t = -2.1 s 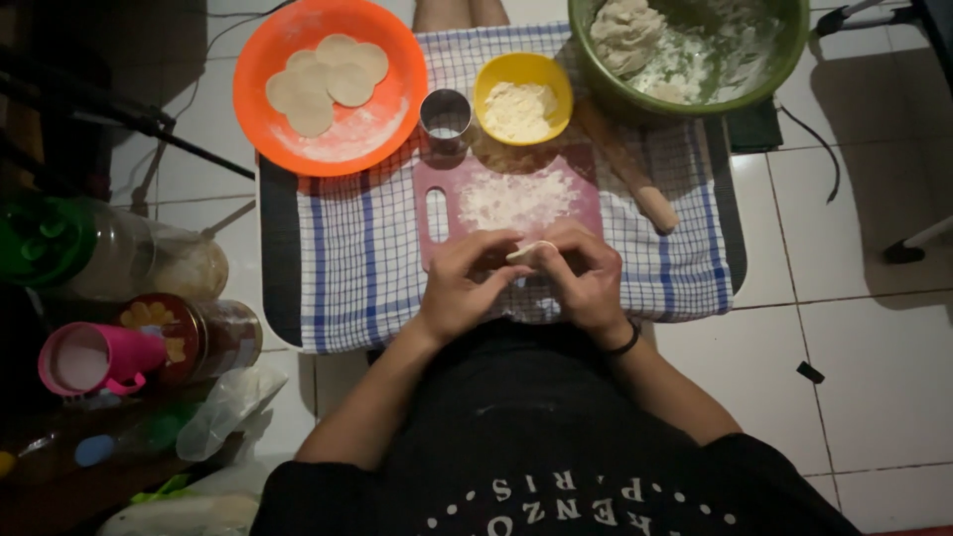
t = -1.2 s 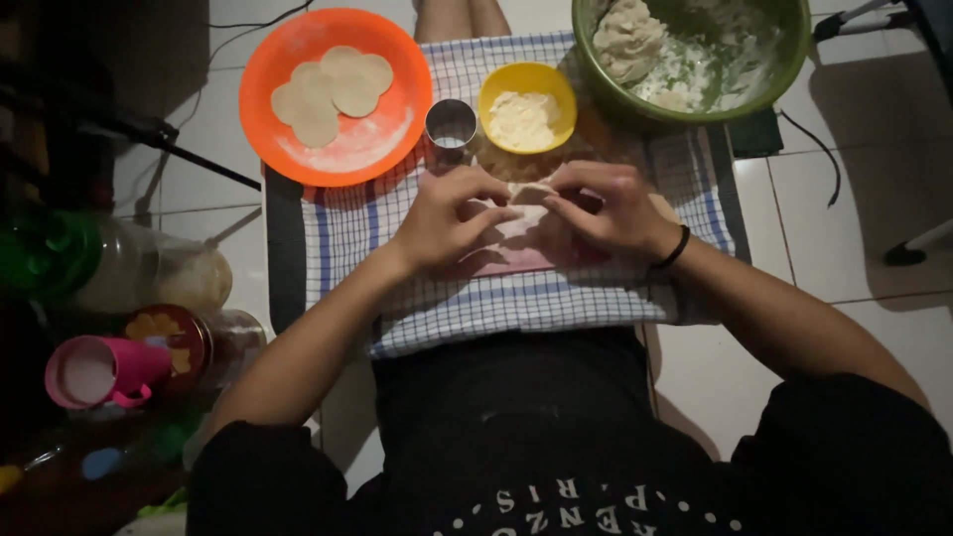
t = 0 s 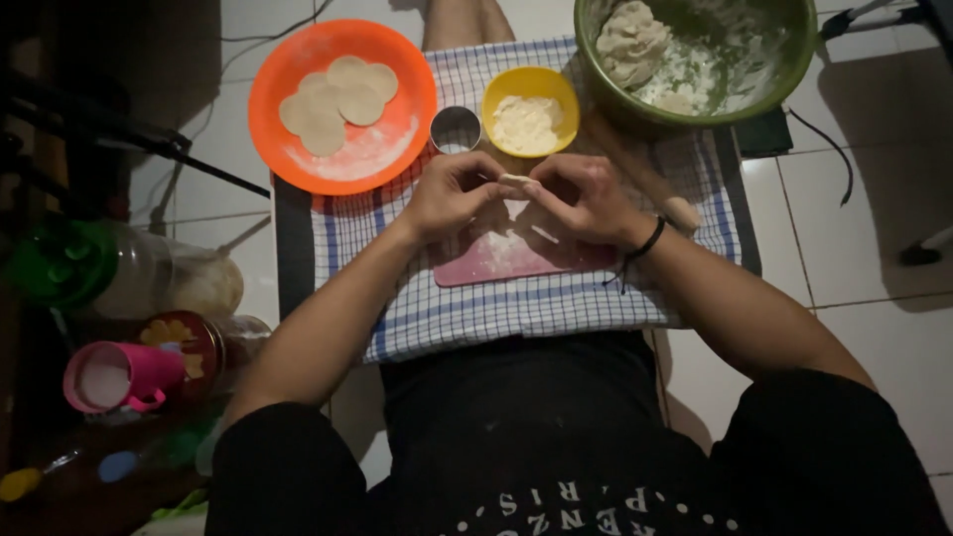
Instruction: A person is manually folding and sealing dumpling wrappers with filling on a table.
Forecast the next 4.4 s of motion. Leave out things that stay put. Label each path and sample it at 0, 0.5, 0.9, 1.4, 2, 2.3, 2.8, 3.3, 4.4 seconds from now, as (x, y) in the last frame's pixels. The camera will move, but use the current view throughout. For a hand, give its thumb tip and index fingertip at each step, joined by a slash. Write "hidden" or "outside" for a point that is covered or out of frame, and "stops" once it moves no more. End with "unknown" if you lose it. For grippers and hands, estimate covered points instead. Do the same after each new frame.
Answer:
round dough wrapper: (517, 182) (514, 176) (516, 176) (522, 188) (525, 194) (525, 196) (524, 210) (520, 197) (511, 188)
metal ring cutter: (456, 131) (456, 131) (456, 131) (456, 131) (456, 131) (456, 131) (453, 126) (462, 113) (462, 113)
small yellow bowl of flour: (530, 112) (530, 112) (530, 112) (530, 112) (522, 88) (525, 90) stops
left hand: (510, 181)/(508, 171) (513, 189)/(510, 175) (518, 189)/(513, 173) (519, 196)/(515, 180) (519, 202)/(519, 187) (522, 206)/(519, 190) (512, 213)/(516, 202) (514, 209)/(517, 196) (517, 194)/(509, 187)
right hand: (525, 184)/(525, 184) (521, 184)/(525, 183) (518, 183)/(522, 181) (548, 152)/(543, 140) (542, 135)/(545, 129) (545, 147)/(549, 129) (451, 160)/(454, 122) (503, 130)/(501, 123) (513, 197)/(515, 194)

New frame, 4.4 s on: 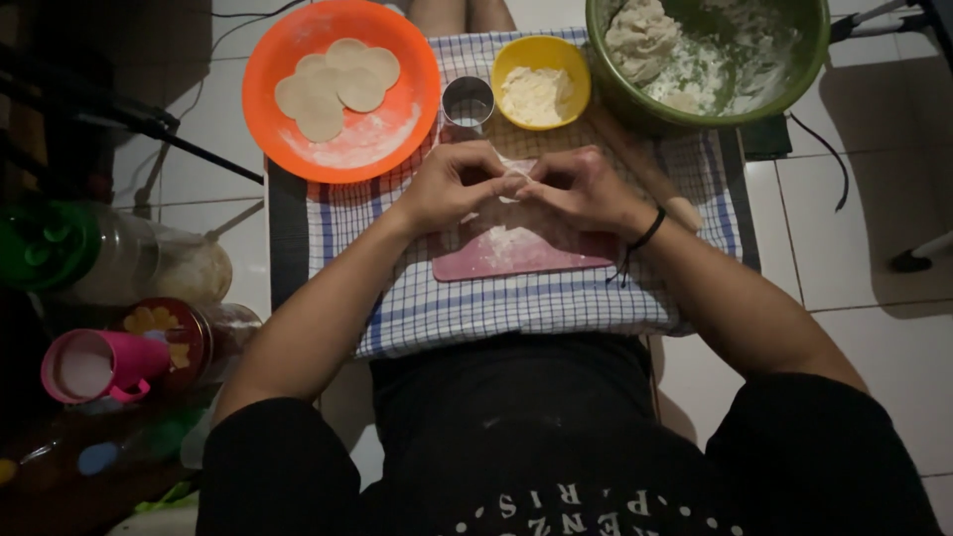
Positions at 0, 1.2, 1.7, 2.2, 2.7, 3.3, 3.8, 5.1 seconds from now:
left hand: (521, 188)/(514, 181) (516, 178)/(514, 171) (523, 187)/(523, 158) (513, 168)/(508, 141) (517, 177)/(512, 157) (518, 181)/(524, 169) (518, 179)/(518, 168) (512, 172)/(509, 164)

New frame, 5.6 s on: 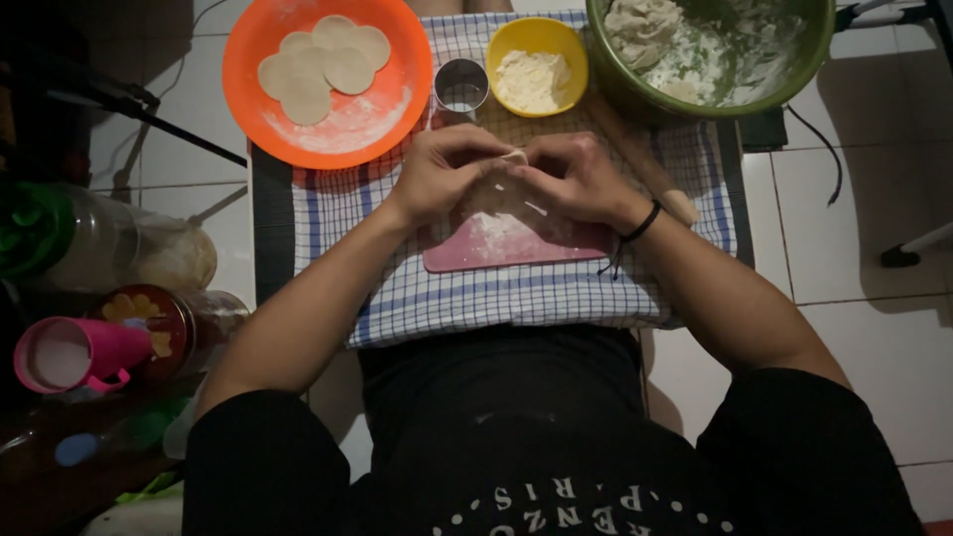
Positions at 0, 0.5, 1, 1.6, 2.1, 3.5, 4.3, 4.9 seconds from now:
left hand: (510, 162)/(511, 147) (518, 173)/(513, 124) (507, 161)/(505, 151) (508, 161)/(508, 155) (512, 159)/(515, 151) (514, 153)/(509, 148) (508, 165)/(507, 162) (516, 158)/(516, 138)
right hand: (509, 171)/(515, 172) (515, 151)/(519, 155) (515, 165)/(516, 163) (511, 176)/(510, 166) (516, 173)/(519, 168) (508, 171)/(502, 131) (512, 176)/(494, 134) (513, 163)/(499, 107)

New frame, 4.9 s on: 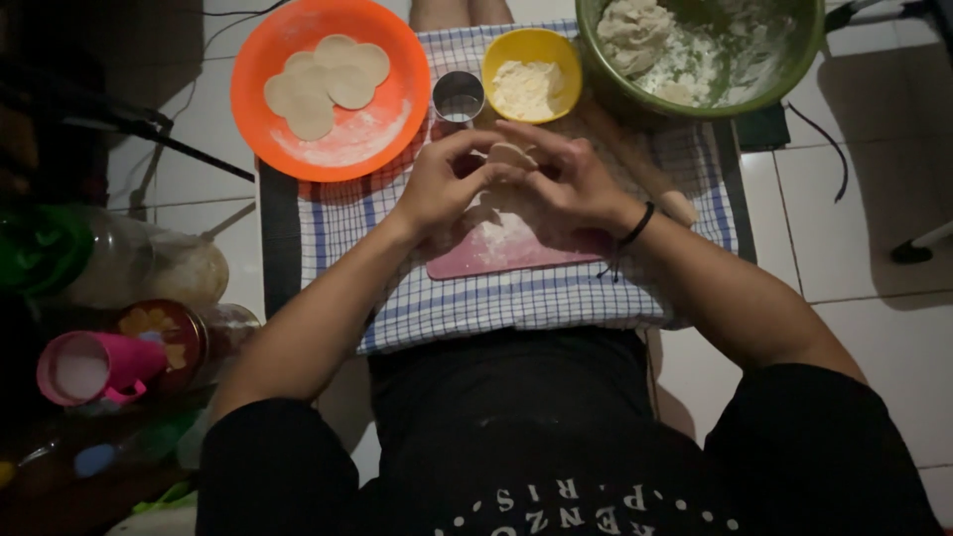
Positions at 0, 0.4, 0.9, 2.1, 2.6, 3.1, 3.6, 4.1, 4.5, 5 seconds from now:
round dough wrapper: (511, 158) (512, 148) (520, 160) (501, 168) (508, 170) (508, 179) (508, 180) (506, 167) (512, 174) (513, 163)
left hand: (512, 166)/(511, 147) (506, 158)/(497, 143) (508, 173)/(500, 172) (506, 167)/(505, 151) (508, 178)/(508, 166) (509, 181)/(506, 177) (503, 187)/(508, 171) (509, 172)/(506, 156) (509, 170)/(506, 162) (509, 166)/(512, 136)
right hand: (509, 171)/(493, 118) (504, 167)/(507, 161) (503, 176)/(527, 188) (505, 190)/(532, 200) (500, 194)/(511, 198) (509, 200)/(527, 201) (503, 199)/(522, 209) (496, 189)/(514, 193) (502, 193)/(515, 206) (504, 183)/(528, 198)

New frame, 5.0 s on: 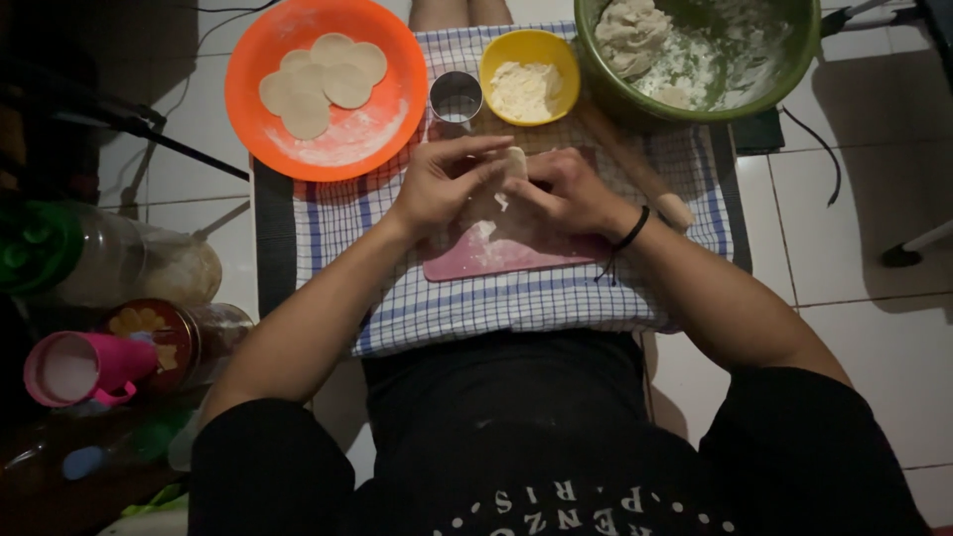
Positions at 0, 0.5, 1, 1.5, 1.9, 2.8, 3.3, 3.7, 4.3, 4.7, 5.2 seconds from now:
left hand: (508, 167)/(512, 136) (511, 166)/(513, 139) (507, 172)/(510, 163) (506, 165)/(512, 153) (506, 172)/(509, 164) (501, 159)/(498, 131) (502, 165)/(500, 163) (504, 176)/(501, 173) (493, 144)/(495, 152) (494, 146)/(496, 140) (507, 171)/(500, 126)
right hand: (503, 183)/(527, 199) (503, 178)/(532, 202) (504, 182)/(533, 199) (507, 176)/(536, 199) (505, 184)/(521, 196) (496, 177)/(524, 187) (501, 185)/(526, 190) (503, 187)/(518, 197) (493, 192)/(518, 189) (494, 188)/(504, 136) (511, 160)/(506, 145)

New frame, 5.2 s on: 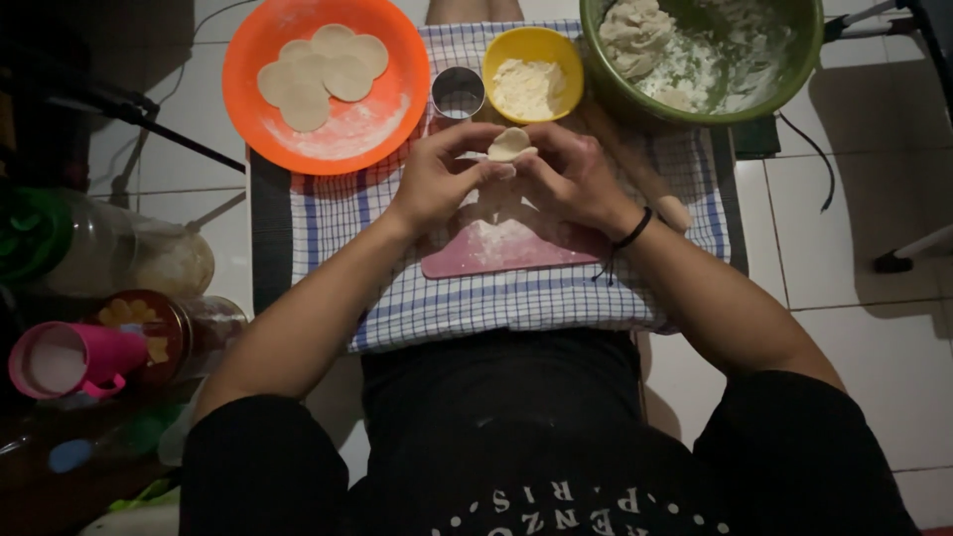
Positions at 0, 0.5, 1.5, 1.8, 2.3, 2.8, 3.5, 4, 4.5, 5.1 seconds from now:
round dough wrapper: (509, 146) (510, 155) (510, 157) (512, 171) (508, 172) (504, 167) (502, 170) (509, 160) (507, 165) (503, 176)
left hand: (510, 168)/(504, 123) (507, 157)/(505, 148) (495, 145)/(500, 139) (510, 168)/(516, 159) (507, 161)/(514, 153) (507, 169)/(511, 141) (513, 184)/(504, 133) (503, 164)/(495, 135) (504, 168)/(502, 139) (513, 198)/(518, 136)
right hand: (514, 157)/(510, 141) (515, 160)/(511, 161) (510, 169)/(517, 179) (507, 182)/(518, 192) (517, 167)/(526, 197) (510, 172)/(508, 186) (508, 173)/(531, 198) (521, 162)/(546, 194) (515, 168)/(542, 199) (508, 188)/(537, 200)

